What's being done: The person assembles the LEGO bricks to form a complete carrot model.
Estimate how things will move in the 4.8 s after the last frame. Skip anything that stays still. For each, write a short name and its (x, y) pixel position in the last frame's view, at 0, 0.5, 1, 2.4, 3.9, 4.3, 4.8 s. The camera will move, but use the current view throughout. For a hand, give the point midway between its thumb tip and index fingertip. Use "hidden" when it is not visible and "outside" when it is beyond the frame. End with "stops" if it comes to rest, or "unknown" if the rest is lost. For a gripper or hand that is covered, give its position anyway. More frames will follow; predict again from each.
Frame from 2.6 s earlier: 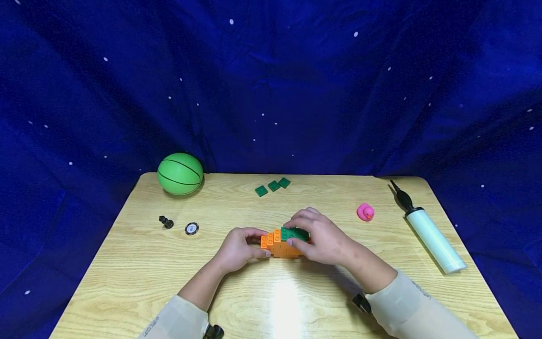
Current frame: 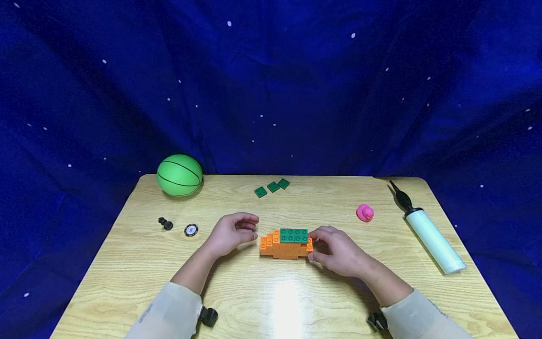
small green square LEGO brick: (261, 192) (261, 192) (261, 192) (262, 193) (262, 208) (263, 213) (266, 221)
left hand: (262, 225) (261, 208) (261, 198) (267, 194) (265, 211) (266, 215) (269, 224)

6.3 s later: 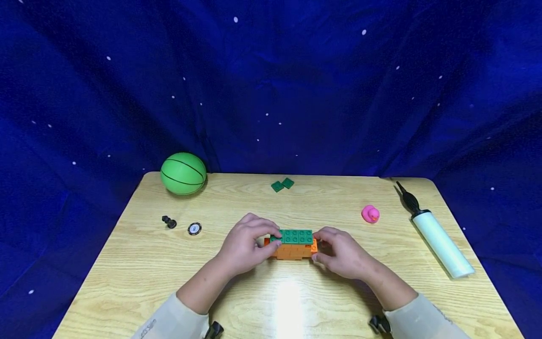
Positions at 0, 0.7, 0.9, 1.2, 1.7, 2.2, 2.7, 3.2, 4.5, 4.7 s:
left hand: (284, 237) (284, 233) (282, 228) (280, 217) (278, 199) (281, 192) (278, 189) (281, 187) (279, 191) (276, 192)

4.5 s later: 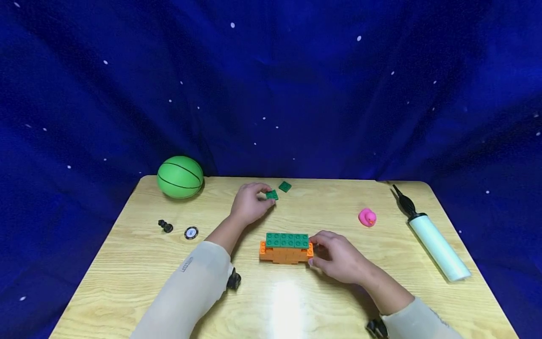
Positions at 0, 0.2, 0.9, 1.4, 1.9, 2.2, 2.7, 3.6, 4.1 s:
small green square LEGO brick: (272, 195) (268, 197) (269, 206) (267, 217) (262, 231) (263, 236) stops
left hand: (276, 194) (274, 195) (275, 204) (274, 216) (270, 230) (270, 235) stops

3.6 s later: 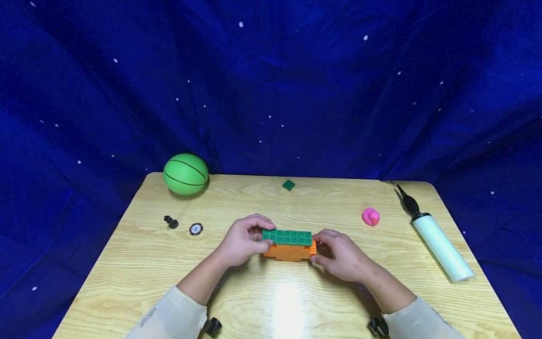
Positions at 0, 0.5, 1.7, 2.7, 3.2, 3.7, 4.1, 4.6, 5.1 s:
small green square LEGO brick: (289, 185) (289, 185) (289, 185) (289, 185) (289, 185) (288, 187) (291, 193) (294, 196) (297, 203)
left hand: (275, 235) (273, 234) (270, 244) stops
right hand: (312, 244) (312, 245) (313, 234) (296, 203) (292, 191) (290, 190) (294, 195) (296, 198) (298, 200)

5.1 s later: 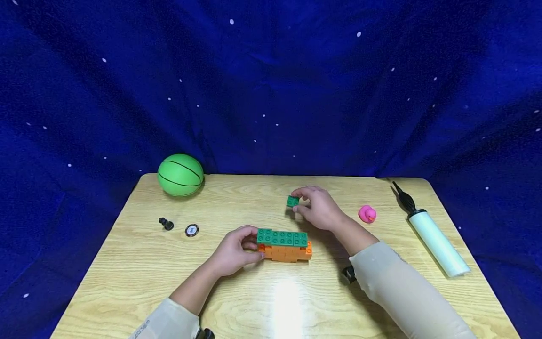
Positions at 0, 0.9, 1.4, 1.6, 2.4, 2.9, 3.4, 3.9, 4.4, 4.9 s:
orange and green LEGO carrot model: (285, 248) (286, 246) (287, 246) (286, 246) (286, 247) (287, 246) (288, 245) (287, 244) (287, 235) (288, 230)
small green square LEGO brick: (274, 237) (275, 236) (276, 236) (275, 236) (276, 236) (276, 235) (276, 235) (276, 231) (276, 216) hidden
small green square LEGO brick: (264, 235) (266, 234) (266, 234) (265, 234) (266, 234) (267, 233) (267, 234) (266, 229) (267, 212) (271, 208)
small green square LEGO brick: (293, 202) (309, 218) (310, 230) (310, 234) (309, 236) (310, 235) (310, 234) (309, 229) (306, 212) (305, 209)
left hand: (268, 242) (268, 241) (268, 241) (268, 241) (269, 241) (269, 242) (270, 243) (270, 242) (271, 233) (273, 231)
right hand: (294, 199) (309, 216) (310, 226) (309, 230) (308, 233) (307, 232) (309, 244) (310, 247) (309, 235) (309, 233)

